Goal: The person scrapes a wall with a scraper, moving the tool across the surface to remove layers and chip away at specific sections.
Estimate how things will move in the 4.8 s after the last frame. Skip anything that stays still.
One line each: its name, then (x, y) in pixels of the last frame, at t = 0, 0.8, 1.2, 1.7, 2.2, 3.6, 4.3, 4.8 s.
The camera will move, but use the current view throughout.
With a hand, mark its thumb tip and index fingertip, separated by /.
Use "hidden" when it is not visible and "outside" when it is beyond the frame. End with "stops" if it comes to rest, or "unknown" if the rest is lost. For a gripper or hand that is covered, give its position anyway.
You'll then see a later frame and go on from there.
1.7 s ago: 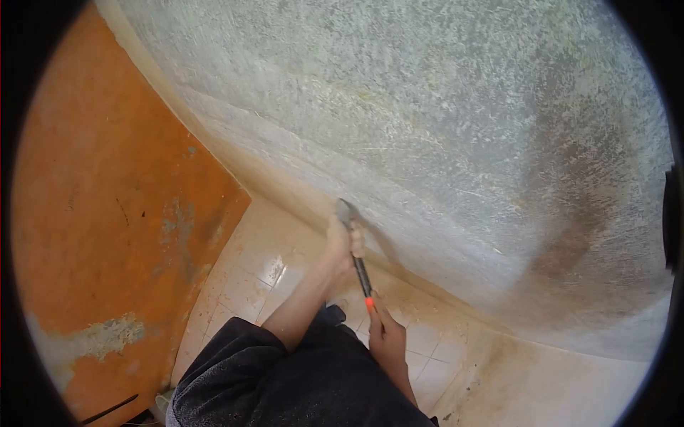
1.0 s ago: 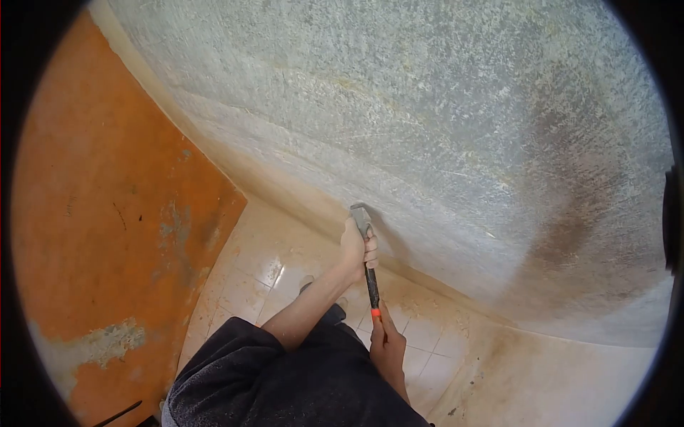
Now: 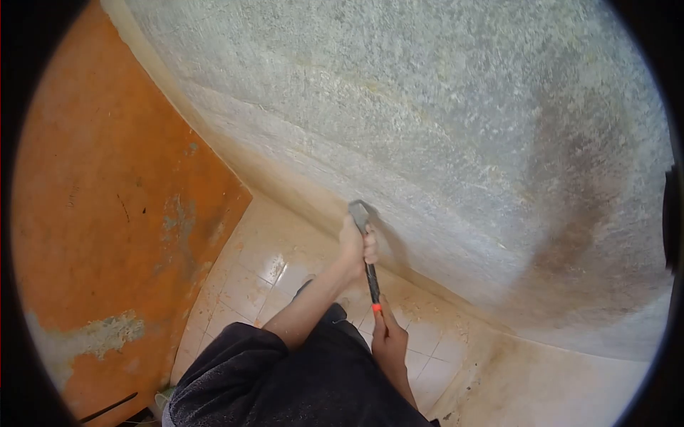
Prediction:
long scraper with black and orange handle: (370, 270) (357, 273) (366, 272) (371, 273) (354, 257) (365, 268) (351, 252) (355, 264)
left hand: (357, 216)/(368, 229) (348, 212)/(362, 234) (349, 214)/(365, 235) (354, 213)/(369, 236) (331, 199)/(346, 219) (348, 210)/(362, 231) (334, 199)/(345, 215) (342, 207)/(353, 228)
right hand: (381, 316)/(386, 297) (359, 320)/(367, 303) (369, 319)/(374, 303) (375, 316)/(380, 298) (368, 305)/(373, 287) (372, 312)/(378, 295) (371, 302)/(375, 282) (361, 311)/(366, 292)

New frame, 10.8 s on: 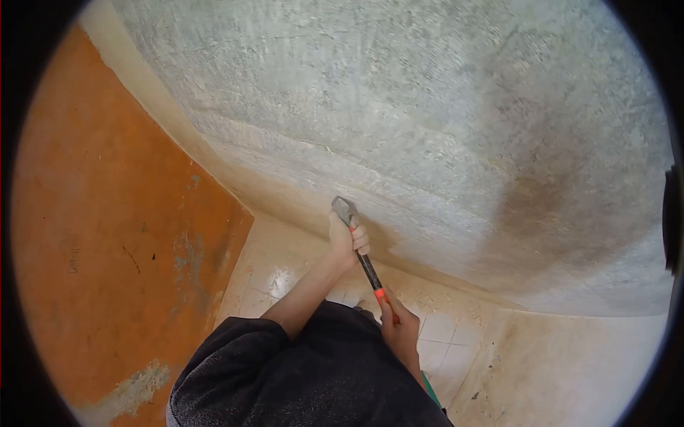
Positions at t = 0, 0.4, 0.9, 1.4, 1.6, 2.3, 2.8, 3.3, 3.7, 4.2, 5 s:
long scraper with black and orange handle: (364, 259) (365, 261) (354, 260) (354, 259) (345, 254) (327, 246) (335, 253) (323, 246) (324, 247) (329, 248) (300, 231)
left hand: (341, 207)/(354, 227) (340, 207)/(350, 227) (337, 203)/(344, 226) (336, 204)/(343, 225) (326, 200)/(331, 220) (309, 195)/(314, 212) (323, 202)/(328, 220) (313, 197)/(316, 213) (313, 199)/(316, 215) (319, 198)/(321, 215) (285, 188)/(287, 200)
right hand: (384, 304)/(386, 289) (384, 307)/(388, 292) (371, 304)/(377, 289) (371, 306)/(376, 293) (363, 297)/(368, 284) (342, 287)/(348, 274) (349, 299)/(355, 288) (339, 290)/(346, 279) (340, 294)/(345, 282) (346, 292)/(352, 280) (321, 271)/(326, 259)

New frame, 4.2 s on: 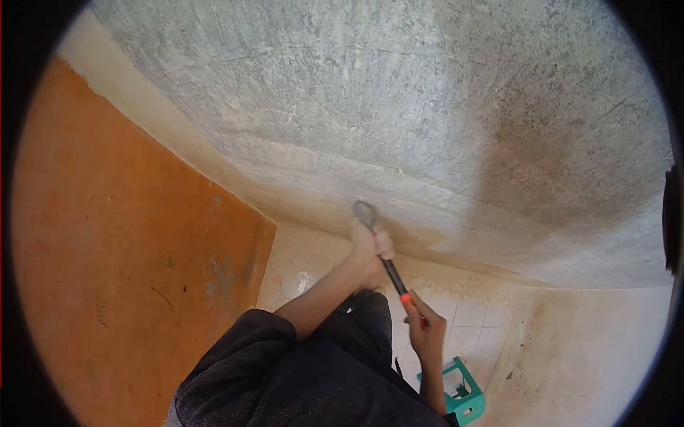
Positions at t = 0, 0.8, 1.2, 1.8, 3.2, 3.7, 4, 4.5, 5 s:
long scraper with black and orange handle: (388, 264) (353, 249) (371, 260) (386, 276) (380, 270) (378, 267) (377, 261) (380, 261) (370, 257)
left hand: (369, 212)/(375, 231) (327, 204)/(333, 217) (350, 207)/(357, 225) (360, 230)/(376, 233) (367, 221)/(369, 224) (362, 219)/(366, 224) (335, 210)/(356, 215) (337, 209)/(360, 222) (334, 206)/(354, 218)
right hand: (410, 305)/(413, 292) (383, 288)/(385, 274) (394, 300)/(398, 285) (400, 312)/(391, 324) (395, 298)/(394, 318) (394, 294)/(394, 314) (397, 295)/(392, 304) (396, 298)/(397, 297) (391, 297)/(392, 298)

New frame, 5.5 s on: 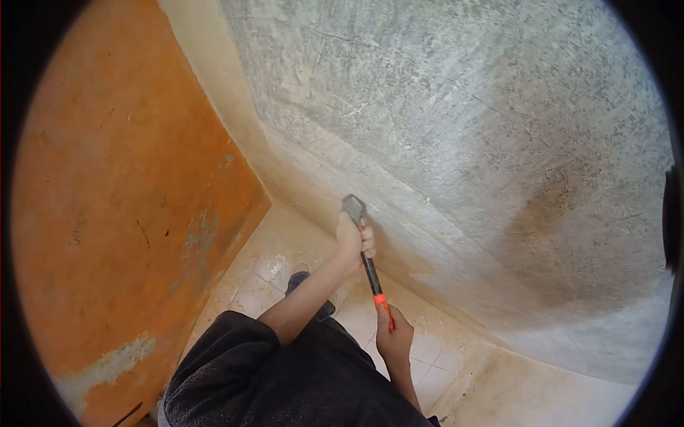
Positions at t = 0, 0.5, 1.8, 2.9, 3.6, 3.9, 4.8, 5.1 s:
long scraper with black and orange handle: (369, 265) (354, 263) (356, 268) (338, 252) (326, 243) (326, 243) (319, 243) (308, 240)
left hand: (349, 211)/(362, 223) (344, 211)/(355, 226) (339, 209)/(351, 225) (331, 198)/(337, 211) (314, 189)/(322, 198) (315, 189)/(322, 200) (311, 190)/(319, 204) (307, 187)/(314, 201)
right hand: (381, 311)/(381, 309) (360, 310)/(363, 307) (358, 311)/(359, 311) (344, 299)/(346, 294) (332, 289)/(333, 285) (332, 288)/(334, 285) (319, 289)/(319, 298) (307, 281)/(302, 294)

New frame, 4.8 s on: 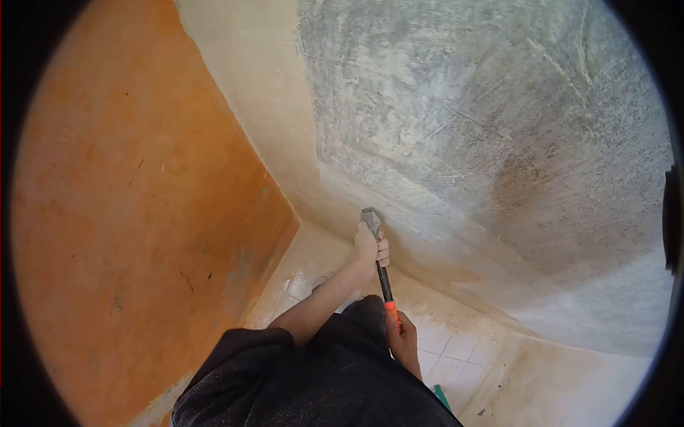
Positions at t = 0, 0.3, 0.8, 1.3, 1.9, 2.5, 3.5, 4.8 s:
long scraper with black and orange handle: (383, 273) (372, 272) (387, 277) (378, 266) (374, 260) (365, 257) (351, 252) (346, 247)
left hand: (367, 222)/(379, 236) (363, 220)/(373, 234) (374, 224)/(386, 240) (361, 219)/(372, 232) (356, 211)/(365, 223) (350, 208)/(358, 220) (338, 206)/(350, 219) (335, 201)/(341, 211)
right hand: (388, 316)/(386, 323) (375, 311)/(369, 321) (392, 316)/(386, 326) (390, 304)/(386, 310) (388, 299)/(386, 305) (381, 294)/(378, 299) (364, 292)/(364, 294) (361, 287)/(361, 289)

